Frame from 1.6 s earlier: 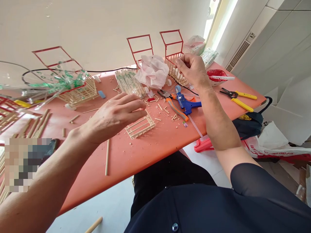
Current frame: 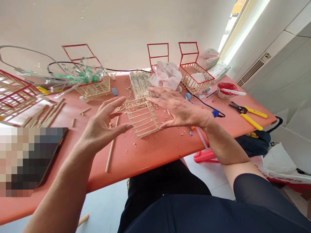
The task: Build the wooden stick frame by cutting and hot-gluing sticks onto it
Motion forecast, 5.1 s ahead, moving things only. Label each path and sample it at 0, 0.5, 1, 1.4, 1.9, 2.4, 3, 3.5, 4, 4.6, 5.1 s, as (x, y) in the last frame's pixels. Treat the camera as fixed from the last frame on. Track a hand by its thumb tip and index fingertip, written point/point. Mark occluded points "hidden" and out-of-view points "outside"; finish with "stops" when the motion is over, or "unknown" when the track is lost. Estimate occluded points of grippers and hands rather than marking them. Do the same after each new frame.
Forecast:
left hand: (131, 122)/(127, 98) (136, 133)/(129, 98) (136, 134)/(128, 99) (137, 134)/(129, 98) (137, 134)/(129, 97) (137, 135)/(129, 98) (138, 133)/(129, 97) stops

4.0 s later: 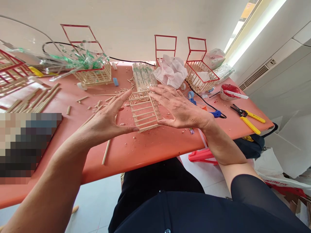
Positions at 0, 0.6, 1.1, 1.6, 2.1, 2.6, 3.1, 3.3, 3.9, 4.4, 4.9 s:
left hand: (140, 127)/(133, 90) (140, 127)/(133, 89) (140, 126)/(133, 89) (141, 126)/(133, 89) (140, 128)/(129, 87) (142, 126)/(129, 88) (139, 122)/(129, 82) (148, 128)/(154, 99) (152, 136)/(160, 112) (151, 134)/(161, 111) (153, 143)/(163, 120)
right hand: (158, 123)/(144, 95) (156, 125)/(144, 95) (158, 120)/(145, 93) (157, 118)/(146, 88) (156, 122)/(147, 103) (156, 123)/(148, 104) (159, 109)/(150, 89) (164, 97)/(156, 81) (158, 109)/(148, 96) (156, 110)/(148, 101) (157, 111)/(149, 103)

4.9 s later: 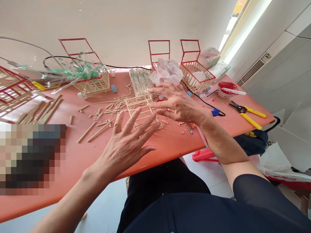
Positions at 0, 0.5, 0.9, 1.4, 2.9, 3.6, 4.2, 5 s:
short wooden stick: (98, 132) (98, 132) (98, 132) (98, 132) (98, 132) (98, 132) (98, 132) (126, 117)
left hand: (153, 146)/(161, 123) (154, 144)/(160, 123) (154, 143)/(160, 123) (145, 134)/(149, 111) (123, 125)/(133, 112) (81, 130)/(81, 131) (95, 131)/(96, 134) (133, 118)/(127, 115)
right hand: (155, 114)/(146, 107) (155, 113)/(146, 104) (159, 117)/(149, 112) (159, 108)/(147, 96) (161, 103)/(151, 91) (163, 97)/(154, 85) (163, 98)/(154, 86) (160, 103)/(152, 90)

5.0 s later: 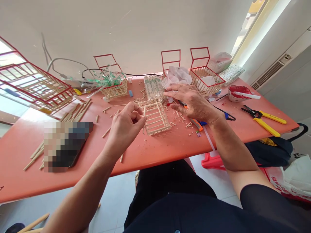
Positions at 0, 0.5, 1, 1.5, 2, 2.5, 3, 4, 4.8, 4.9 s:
blue hot glue gun: (203, 122) (203, 122) (203, 122) (203, 122) (203, 122) (216, 95) (156, 90) (156, 105) stops
short wooden stick: (139, 117) (143, 114) (142, 113) (128, 103) (121, 101) (122, 97) (132, 104) (121, 99) stops
left hand: (145, 119)/(140, 116) (144, 117)/(145, 114) (146, 117)/(145, 112) (132, 107)/(118, 83) (129, 101)/(111, 83) (132, 104)/(129, 102) (140, 108)/(141, 109) (131, 101)/(129, 101) stops
right hand: (169, 106)/(162, 94) (169, 107)/(161, 97) (169, 108)/(161, 99) (185, 91)/(179, 85) (212, 120)/(205, 108) (215, 104)/(212, 99) (168, 101)/(168, 109) (164, 111)/(176, 119) (161, 110)/(176, 117) (161, 110)/(175, 117)

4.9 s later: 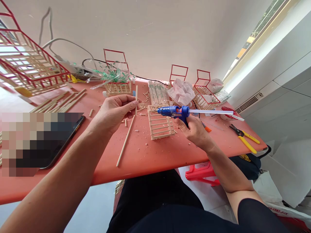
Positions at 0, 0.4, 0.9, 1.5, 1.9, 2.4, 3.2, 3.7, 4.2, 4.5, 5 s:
blue hot glue gun: (175, 113) (175, 112) (175, 113) (175, 112) (176, 112) (176, 113) (177, 113) (176, 116) (177, 118) (179, 122) (178, 126)
left hand: (144, 103)/(140, 103) (141, 103)/(139, 103) (142, 103)/(138, 102) (141, 102)/(138, 101) (141, 103)/(138, 102) (139, 103)/(138, 102) (136, 100)/(137, 101) stops
right hand: (173, 117)/(181, 126) (172, 117)/(179, 124) (173, 118)/(178, 124) (172, 117)/(178, 124) (174, 118)/(178, 124) (174, 118)/(180, 125) (175, 118)/(183, 127) (175, 123)/(180, 129) (175, 124)/(179, 129) (176, 128)/(181, 133) (178, 132)/(186, 137)

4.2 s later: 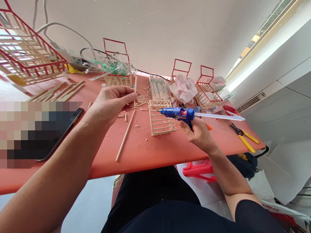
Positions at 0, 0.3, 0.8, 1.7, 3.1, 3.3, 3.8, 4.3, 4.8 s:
blue hot glue gun: (179, 114) (181, 118) (180, 123) (182, 129) (182, 129) (183, 129) (184, 133) stops
right hand: (177, 120)/(180, 125) (178, 124)/(182, 130) (179, 128)/(187, 134) (182, 135)/(187, 140) (182, 135)/(188, 140) (183, 135)/(187, 140) (183, 139)/(187, 142) stops

